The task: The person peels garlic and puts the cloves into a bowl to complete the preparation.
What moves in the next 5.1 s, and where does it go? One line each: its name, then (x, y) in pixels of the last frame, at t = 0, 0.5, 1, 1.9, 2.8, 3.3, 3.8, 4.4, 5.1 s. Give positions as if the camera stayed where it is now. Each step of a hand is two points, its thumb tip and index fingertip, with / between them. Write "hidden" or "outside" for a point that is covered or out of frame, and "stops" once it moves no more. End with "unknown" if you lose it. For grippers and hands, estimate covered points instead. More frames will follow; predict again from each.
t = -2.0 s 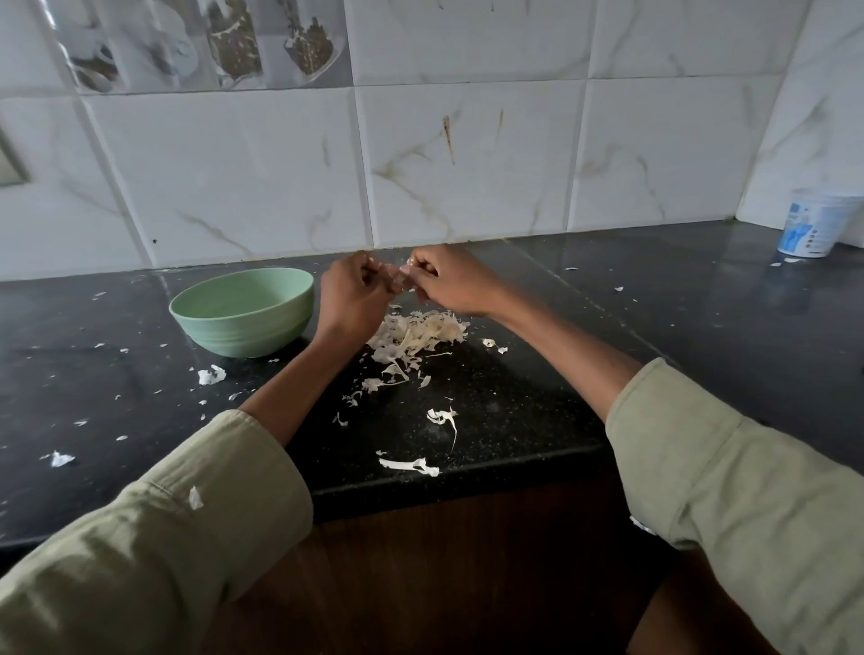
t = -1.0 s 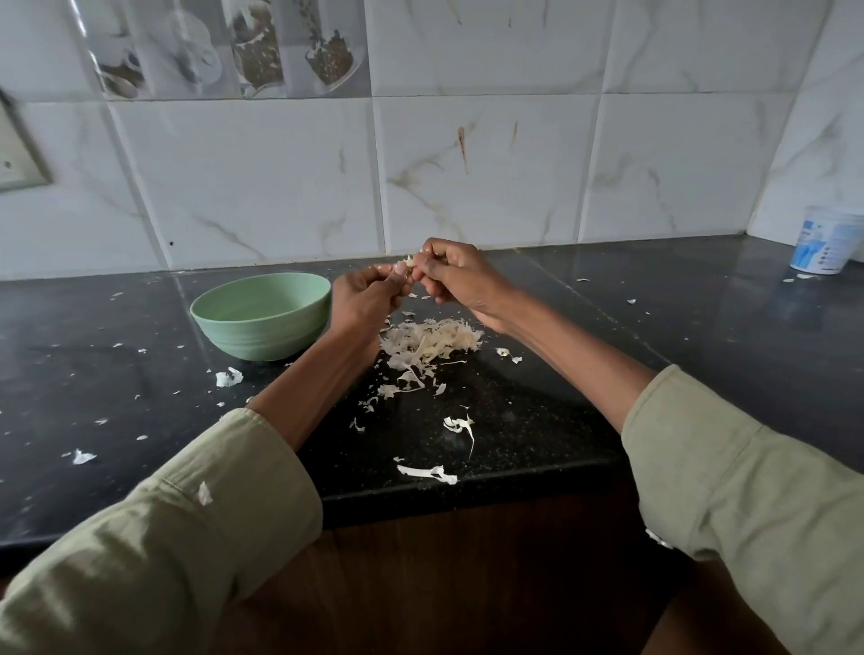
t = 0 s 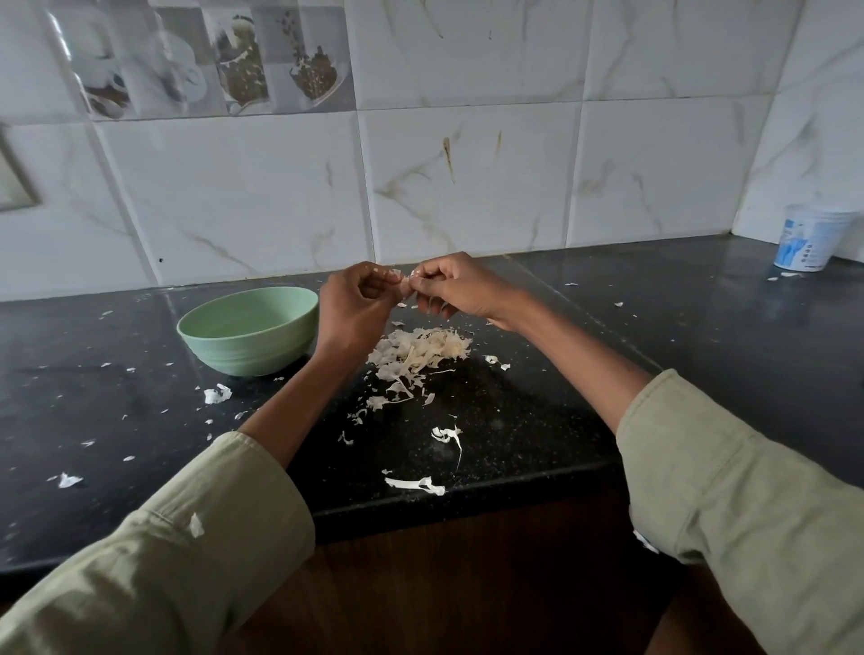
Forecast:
left hand: (410, 284)/(398, 283) (408, 279)/(397, 282) (409, 280)/(401, 281) (405, 275)/(397, 279) (401, 279)/(405, 290) (400, 267)/(401, 277) (304, 287)/(315, 291) (394, 294)/(395, 299) (397, 342)/(406, 333)
right hand: (414, 283)/(406, 295) (412, 277)/(418, 280) (416, 277)/(424, 285) (408, 282)/(419, 294) (405, 286)/(422, 292) (408, 276)/(425, 284) (416, 322)/(425, 315) (413, 338)/(415, 329) (432, 352)/(428, 332)

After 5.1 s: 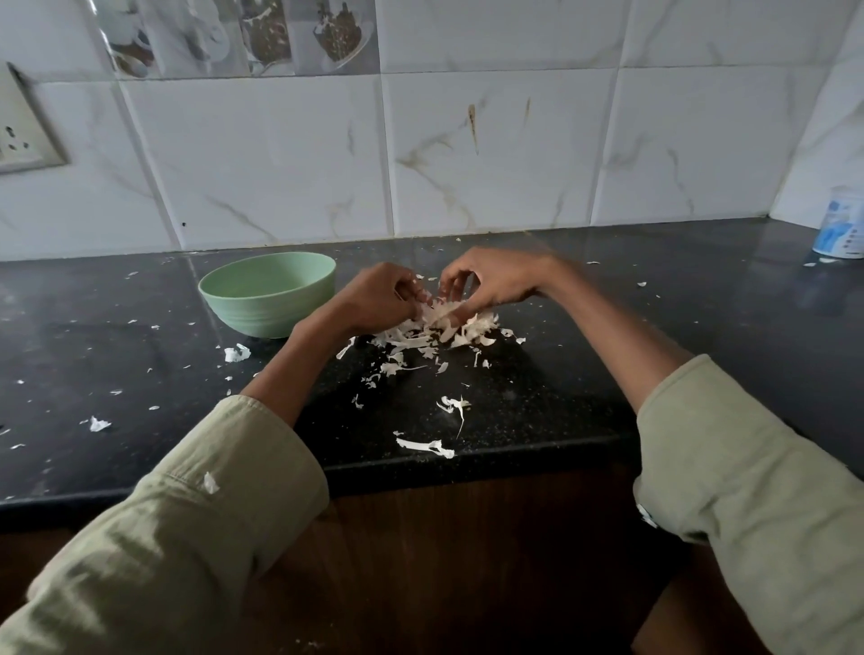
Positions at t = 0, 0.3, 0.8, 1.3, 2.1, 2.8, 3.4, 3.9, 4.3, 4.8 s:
garlic clove: hidden hidden (433, 300) (432, 300) (440, 296) (435, 284) (431, 280) stops
left hand: (413, 313)/(422, 304) (412, 299)/(425, 301) (432, 309)/(428, 301) (417, 287)/(412, 310) (433, 303)/(439, 299) (432, 284)/(431, 291) (420, 286)/(431, 281) (421, 288)/(429, 284) (419, 287)/(430, 284) (427, 282)/(430, 283)
right hand: (448, 323)/(444, 304) (458, 291)/(451, 278) (455, 293)/(445, 272) (457, 294)/(457, 281) (466, 291)/(461, 287) (467, 282)/(466, 276) (463, 272)/(465, 269) (472, 257)/(469, 259) (468, 251)/(466, 254) (453, 274)/(455, 264)

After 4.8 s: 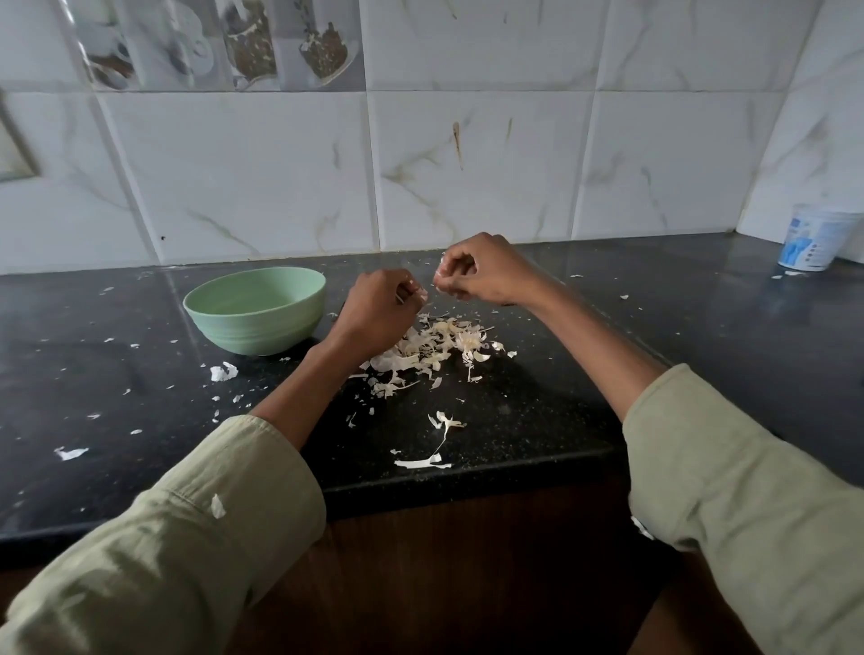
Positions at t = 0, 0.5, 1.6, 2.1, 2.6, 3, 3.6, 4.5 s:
garlic clove: (420, 293) (418, 269) (418, 284) (404, 267) (411, 277) (416, 285) (419, 267) (411, 256)
left hand: (417, 296)/(420, 297) (411, 275)/(409, 273) (408, 279)/(421, 288) (402, 261)/(415, 282) (413, 272)/(421, 294) (421, 289)/(417, 294) (420, 271)/(411, 272) (414, 264)/(410, 267)
right hand: (443, 289)/(444, 279) (435, 276)/(434, 264) (455, 291)/(459, 283) (453, 307)/(451, 296) (451, 277)/(451, 269) (446, 287)/(447, 276) (426, 265)/(431, 261) (426, 267)/(427, 253)

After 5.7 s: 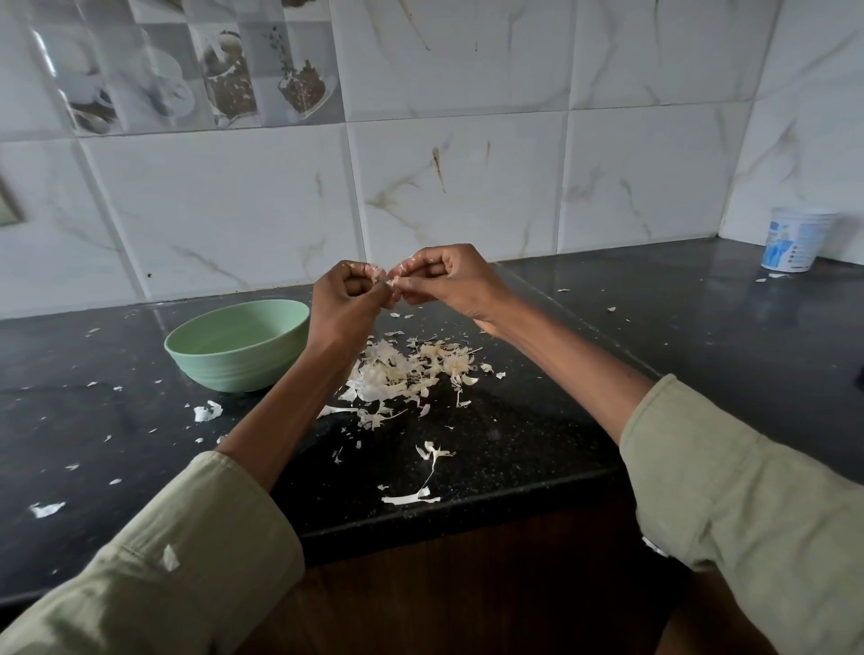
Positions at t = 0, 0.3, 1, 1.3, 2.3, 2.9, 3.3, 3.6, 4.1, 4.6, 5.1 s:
garlic clove: (386, 281) (396, 281) (392, 283) (400, 290) (400, 281) (405, 291) (387, 273) hidden hidden hidden hidden
garlic clove: hidden hidden hidden hidden hidden hidden hidden hidden hidden (415, 326) (411, 302)
left hand: (389, 291)/(380, 280) (386, 287)/(390, 285) (398, 289)/(394, 298) (401, 291)/(397, 302) (385, 287)/(396, 298) (427, 300)/(401, 292) (377, 269)/(370, 289) (285, 276)/(296, 290) (387, 292)/(389, 316) (411, 328)/(412, 328) (414, 309)/(404, 316)
right hand: (403, 289)/(402, 277) (409, 286)/(409, 278) (405, 285)/(412, 281) (409, 286)/(416, 287) (418, 292)/(411, 269) (424, 297)/(417, 272) (422, 279)/(422, 276) (425, 347)/(435, 342) (428, 329)/(429, 318) (439, 325)/(435, 311) (422, 302)/(420, 302)

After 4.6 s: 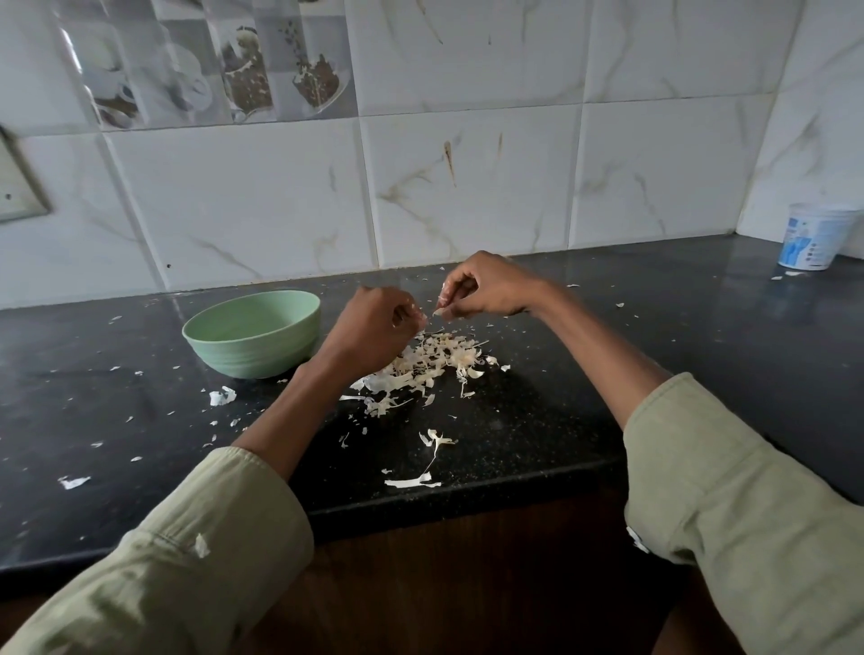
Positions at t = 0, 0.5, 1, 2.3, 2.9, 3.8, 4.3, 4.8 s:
garlic clove: (423, 319) (419, 295) (414, 304) (420, 293) (412, 289) (409, 276) stops
left hand: (418, 320)/(419, 320) (421, 302)/(412, 308) (405, 314)/(417, 310) (425, 296)/(413, 302) (408, 290)/(406, 299) (403, 280)/(407, 286) (411, 288)/(408, 291) (408, 280)/(408, 287)
right hand: (446, 318)/(442, 304) (429, 295)/(427, 295) (445, 306)/(454, 297) (429, 298)/(428, 281) (418, 293)/(425, 291) (428, 305)/(433, 302) (424, 288)/(426, 274) (419, 290)/(423, 281)

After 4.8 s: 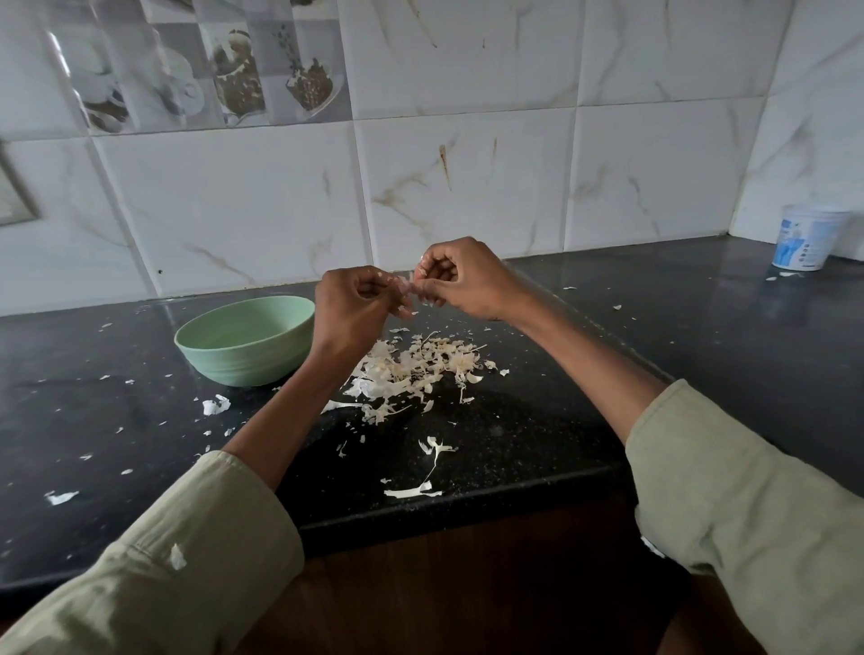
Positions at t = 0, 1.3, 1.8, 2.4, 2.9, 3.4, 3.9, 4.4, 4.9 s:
garlic clove: (406, 285) (398, 289) (405, 277) (405, 272) (406, 265) (409, 270) (385, 308) (375, 291) (372, 295)
left hand: (405, 285)/(405, 291) (384, 257)/(410, 309) (399, 276)/(416, 295) (401, 278)/(401, 284) (403, 270)/(401, 271) (405, 273)/(401, 292) (360, 253)/(374, 296) (367, 282)/(399, 275) (356, 271)/(398, 279)
right hand: (416, 294)/(420, 286) (407, 285)/(419, 300) (411, 259)/(428, 305) (409, 266)/(423, 308) (410, 257)/(421, 304) (409, 248)/(423, 296) (395, 291)/(401, 274) (382, 310)/(382, 292) (378, 311)/(388, 299)

